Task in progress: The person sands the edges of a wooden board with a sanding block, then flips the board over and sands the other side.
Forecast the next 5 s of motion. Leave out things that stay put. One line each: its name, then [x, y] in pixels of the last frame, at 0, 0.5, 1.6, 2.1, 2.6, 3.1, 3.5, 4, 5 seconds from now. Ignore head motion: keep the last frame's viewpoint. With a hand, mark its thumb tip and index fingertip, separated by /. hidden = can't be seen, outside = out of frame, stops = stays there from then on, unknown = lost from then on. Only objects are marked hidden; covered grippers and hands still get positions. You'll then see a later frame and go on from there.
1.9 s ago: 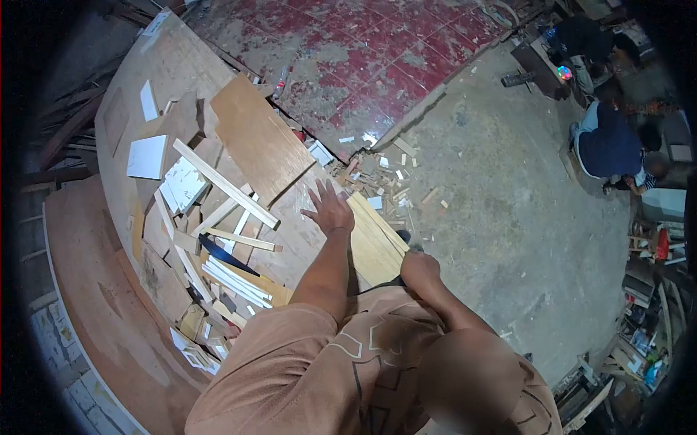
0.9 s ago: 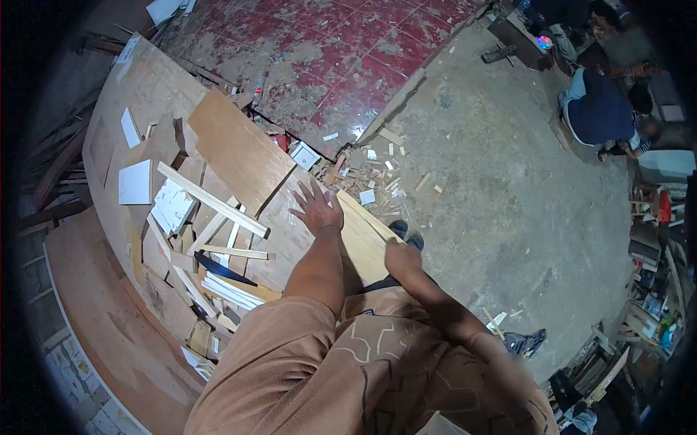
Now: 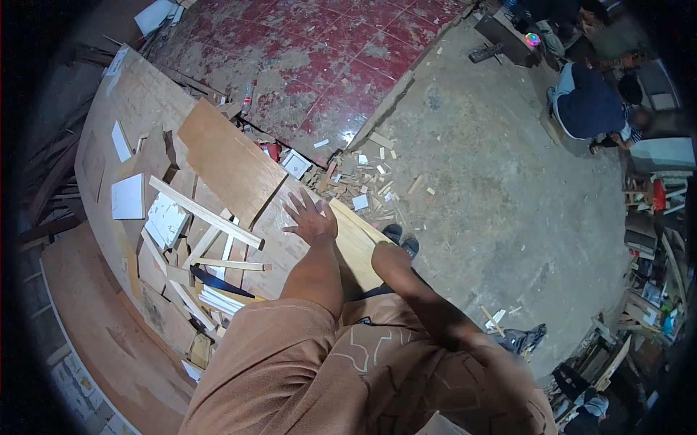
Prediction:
hand saw: [367, 236] [366, 235] [385, 261] [373, 246] [383, 256] [383, 257] [365, 237] stops
left hand: [324, 202]/[301, 190] [322, 202]/[298, 190] [339, 222]/[317, 206] [345, 224]/[322, 209] unknown
right hand: [380, 254]/[383, 255] [379, 254]/[381, 255] [409, 286]/[410, 284] [390, 266]/[393, 262] [408, 277]/[410, 278] [405, 276]/[405, 276] [379, 251]/[383, 252] [383, 257]/[386, 254] [381, 250]/[383, 249]

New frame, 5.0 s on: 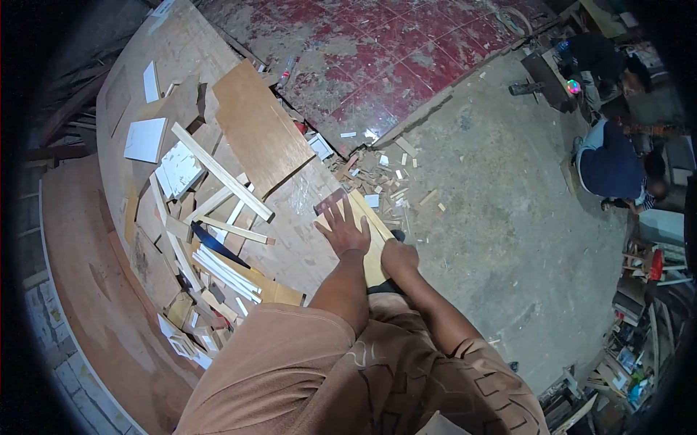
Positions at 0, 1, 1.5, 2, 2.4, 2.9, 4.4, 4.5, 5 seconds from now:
hand saw: [379, 233] [384, 244] [387, 246] [387, 248] [385, 244] [397, 264] [398, 258] [393, 252] [399, 260]
right hand: [389, 251]/[391, 251] [395, 265]/[396, 267] [402, 270]/[404, 271] [400, 269]/[402, 271] [398, 263]/[400, 265] [419, 289]/[423, 289] [414, 288]/[414, 290] [407, 275]/[407, 276] [416, 293]/[417, 291]

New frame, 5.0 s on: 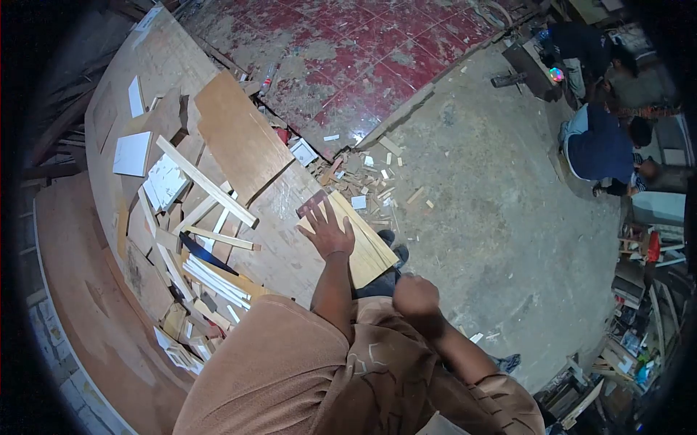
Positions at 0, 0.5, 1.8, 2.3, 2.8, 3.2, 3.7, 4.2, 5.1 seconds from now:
hand saw: [382, 258] [374, 255] [366, 236] [378, 252] [361, 228] [381, 254] [375, 251] [369, 241] [365, 237]
right hand: [402, 290]/[403, 288] [391, 279]/[393, 280] [377, 256]/[380, 256] [400, 279]/[405, 273] [370, 247]/[375, 245] [398, 278]/[402, 275] [393, 275]/[394, 273] [382, 261]/[384, 260] [375, 259]/[379, 254]

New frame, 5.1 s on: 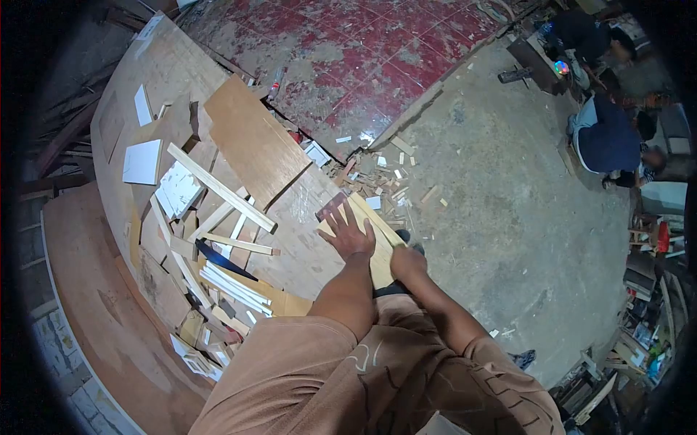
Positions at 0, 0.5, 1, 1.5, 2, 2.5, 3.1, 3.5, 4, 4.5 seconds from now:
hand saw: [386, 238] [386, 237] [390, 242] [407, 263] [400, 257] [406, 258] [387, 239] [404, 258] stops
right hand: [396, 259]/[400, 254] [399, 255]/[401, 254] [400, 256]/[405, 260] [426, 281]/[431, 289] [416, 282]/[417, 283] [424, 285]/[426, 281] [401, 260]/[401, 261] [421, 284]/[422, 284] [428, 287]/[430, 286] [419, 285]/[421, 284]

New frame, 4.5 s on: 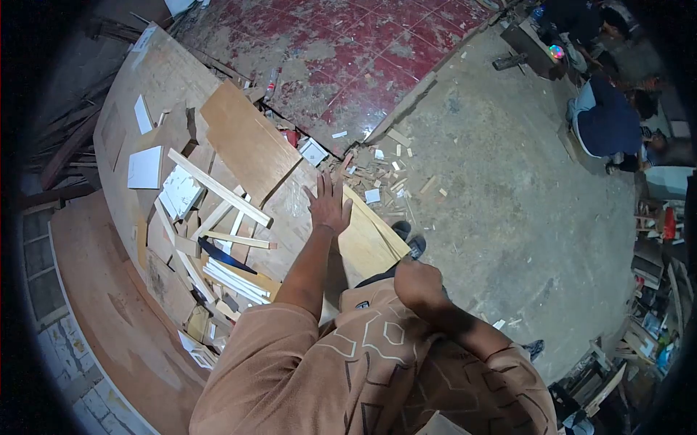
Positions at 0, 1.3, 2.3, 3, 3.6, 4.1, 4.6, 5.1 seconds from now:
hand saw: [389, 247] [379, 229] stops
right hand: [406, 273]/[408, 271] [393, 250]/[394, 246] [390, 251]/[393, 251] [386, 246]/[389, 245] [387, 242]/[390, 241] [387, 242]/[390, 242] [387, 247]/[392, 243] [389, 249]/[393, 247]

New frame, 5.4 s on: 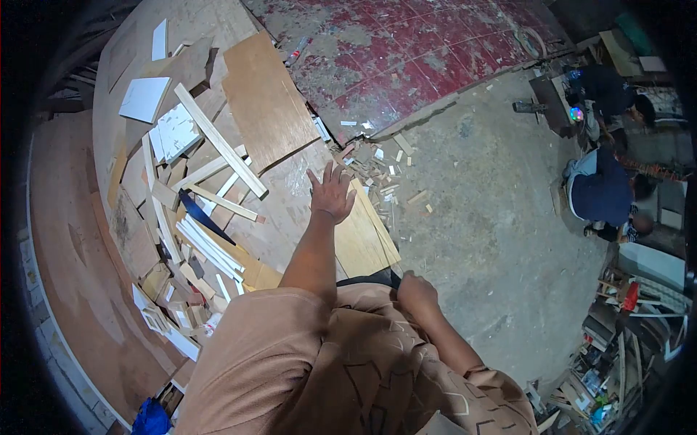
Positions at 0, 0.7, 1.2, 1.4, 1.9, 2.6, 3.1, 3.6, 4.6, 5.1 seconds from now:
pale wooden board: [359, 229] [359, 229] [359, 229] [361, 231] [358, 230] [361, 231] [361, 232] [361, 234] [363, 219] [426, 198]
hand saw: [388, 258] [377, 234] [379, 240] [382, 242] [375, 230] [386, 251] [385, 253] [379, 241] [391, 218] [431, 182]
right hand: [403, 280]/[405, 278] [385, 254]/[387, 252] [389, 262]/[391, 260] [391, 263]/[394, 261] [383, 251]/[385, 249] [401, 281]/[403, 278] [399, 281]/[401, 279] [389, 263]/[389, 261] [401, 242]/[403, 239] [443, 217]/[444, 213]

